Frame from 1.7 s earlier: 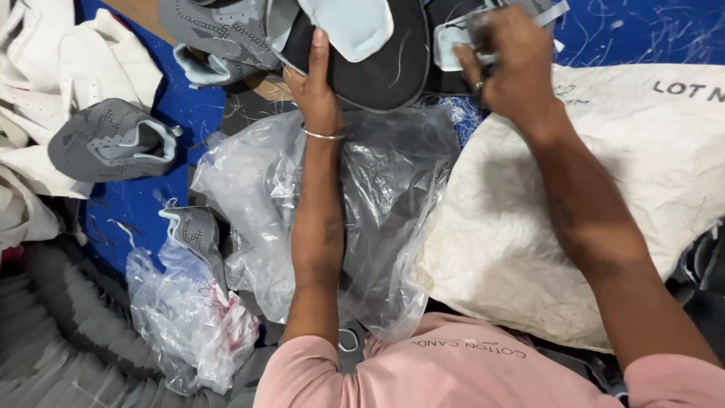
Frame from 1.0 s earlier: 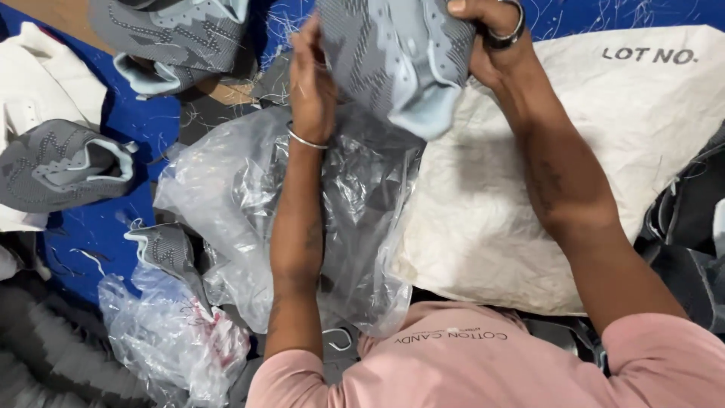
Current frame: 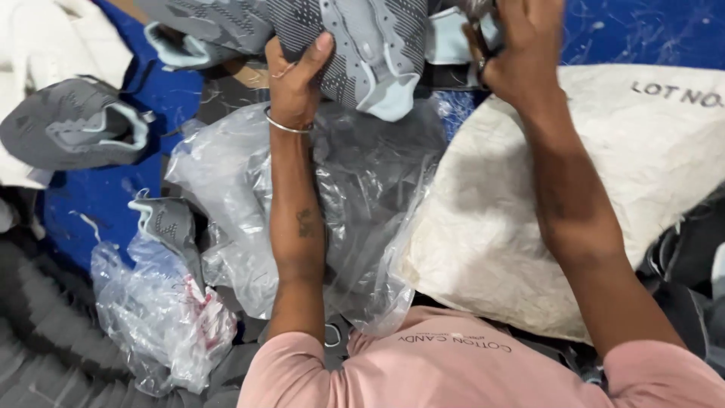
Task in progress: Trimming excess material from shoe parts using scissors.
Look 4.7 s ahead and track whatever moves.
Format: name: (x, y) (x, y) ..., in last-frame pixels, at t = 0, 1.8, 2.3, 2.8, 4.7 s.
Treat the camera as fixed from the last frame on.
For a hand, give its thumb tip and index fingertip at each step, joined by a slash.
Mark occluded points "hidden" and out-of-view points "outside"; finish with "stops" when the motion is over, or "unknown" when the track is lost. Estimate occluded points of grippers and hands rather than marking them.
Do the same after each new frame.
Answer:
black-handled metal scissors: (478, 28) hidden (524, 36) (548, 33) (548, 27)
grey knit shoe upper with light blue lining: (353, 45) (431, 74) (433, 71) (444, 62) (441, 80)
left hand: (327, 42)/(325, 24) (398, 51)/(392, 16) (423, 128)/(428, 112) (358, 29)/(335, 0) unknown

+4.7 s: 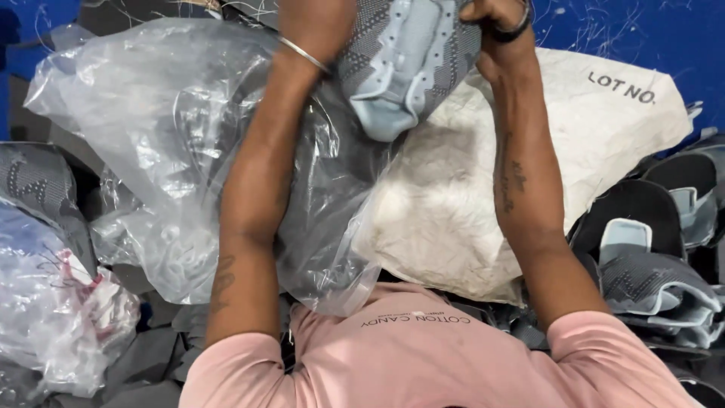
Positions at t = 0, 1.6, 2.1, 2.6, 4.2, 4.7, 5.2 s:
black-handled metal scissors: (512, 23) outside (496, 6) outside outside outside outside
grey knit shoe upper with light blue lining: (406, 54) (427, 29) (397, 36) outside hidden hidden outside
right hand: (469, 8)/(468, 2) outside (452, 16)/outside outside outside outside outside

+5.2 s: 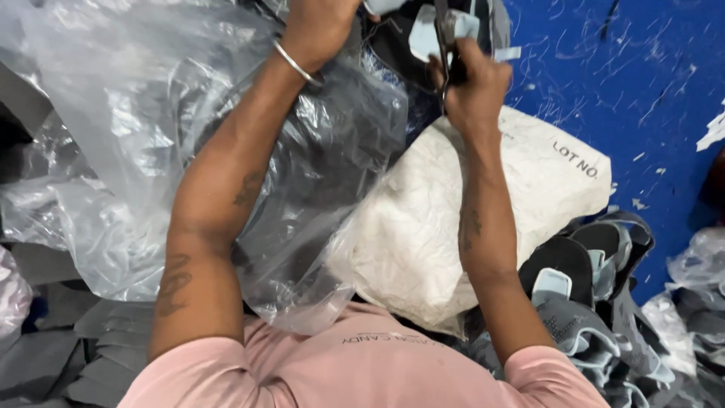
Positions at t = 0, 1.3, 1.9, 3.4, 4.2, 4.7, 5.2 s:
black-handled metal scissors: (444, 40) (542, 28) (489, 68) (451, 63) (439, 72) (432, 78) (430, 72)
grey knit shoe upper with light blue lining: (383, 6) (434, 25) (439, 75) hidden (453, 95) (333, 70) (344, 51)
left hand: outside outside (407, 29)/(403, 6) unknown
right hand: (429, 58)/(449, 52) (481, 43)/(498, 37) (451, 82)/(450, 40) (432, 78)/(450, 75) (426, 83)/(435, 69) (407, 122)/(448, 72) (415, 99)/(432, 93)

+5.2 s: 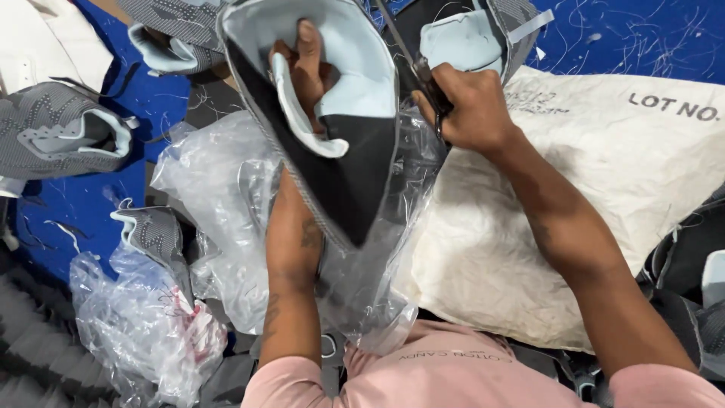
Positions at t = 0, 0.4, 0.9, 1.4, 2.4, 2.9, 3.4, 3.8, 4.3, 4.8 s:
black-handled metal scissors: (419, 66) (417, 59) (525, 59) (522, 61) (457, 42) outside outside outside outside (455, 3)
grey knit shoe upper with light blue lining: (317, 102) (288, 87) (400, 53) (405, 72) (350, 33) outside (578, 52) (650, 76) outside (376, 13)
left hand: (336, 55)/(332, 36) (353, 52)/(359, 41) (331, 48)/(312, 27) (329, 60)/(332, 48) (254, 33)/(281, 29) outside (517, 196)/(504, 188) (546, 211)/(531, 200) (450, 41)/(430, 26) outside
right hand: (415, 98)/(430, 84) (409, 81)/(429, 71) (514, 27)/(494, 34) (489, 38)/(481, 48) (425, 36)/(432, 22) outside outside outside outside (424, 4)/outside

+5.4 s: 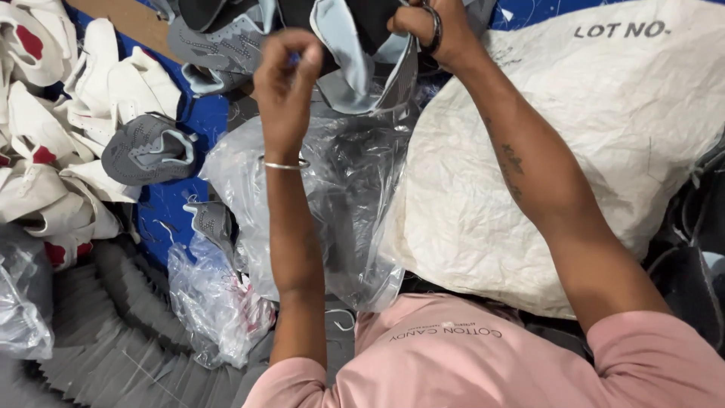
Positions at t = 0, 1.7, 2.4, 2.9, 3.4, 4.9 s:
black-handled metal scissors: (431, 23) outside (486, 14) (476, 17) (427, 32) (391, 42)
grey knit shoe upper with light blue lining: hidden (403, 4) (411, 60) (417, 69) (380, 77) (377, 50)
right hand: (394, 22)/(407, 22) outside (445, 17)/outside (437, 28)/(421, 5) (407, 50)/(414, 8) (404, 55)/(398, 32)

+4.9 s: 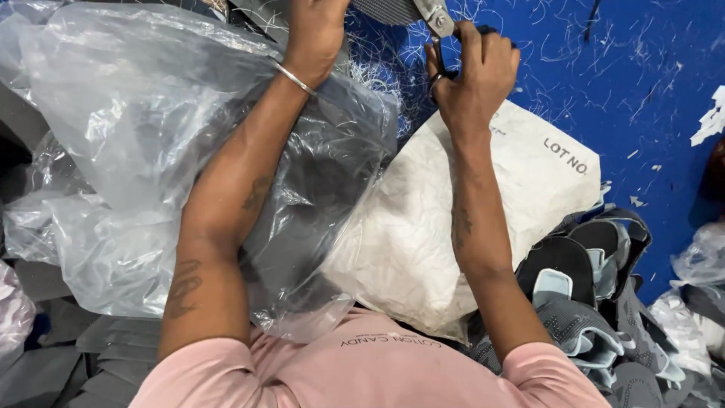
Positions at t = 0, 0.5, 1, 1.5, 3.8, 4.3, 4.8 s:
black-handled metal scissors: (437, 23) (421, 23) (516, 37) (495, 65) (482, 85) (478, 62) (445, 67)
grey knit shoe upper with light blue lining: (383, 9) (373, 15) (430, 50) (440, 55) (412, 75) (425, 63) (348, 28)
left hand: outside/(350, 2) outside/(340, 0) (385, 13)/(391, 9) (410, 44)/(408, 15) unknown
right hand: (429, 42)/(461, 23) (422, 46)/(442, 20) (497, 38)/(490, 20) (460, 59)/(450, 24) (451, 93)/(463, 45) (461, 51)/(481, 36) (448, 57)/(463, 45)

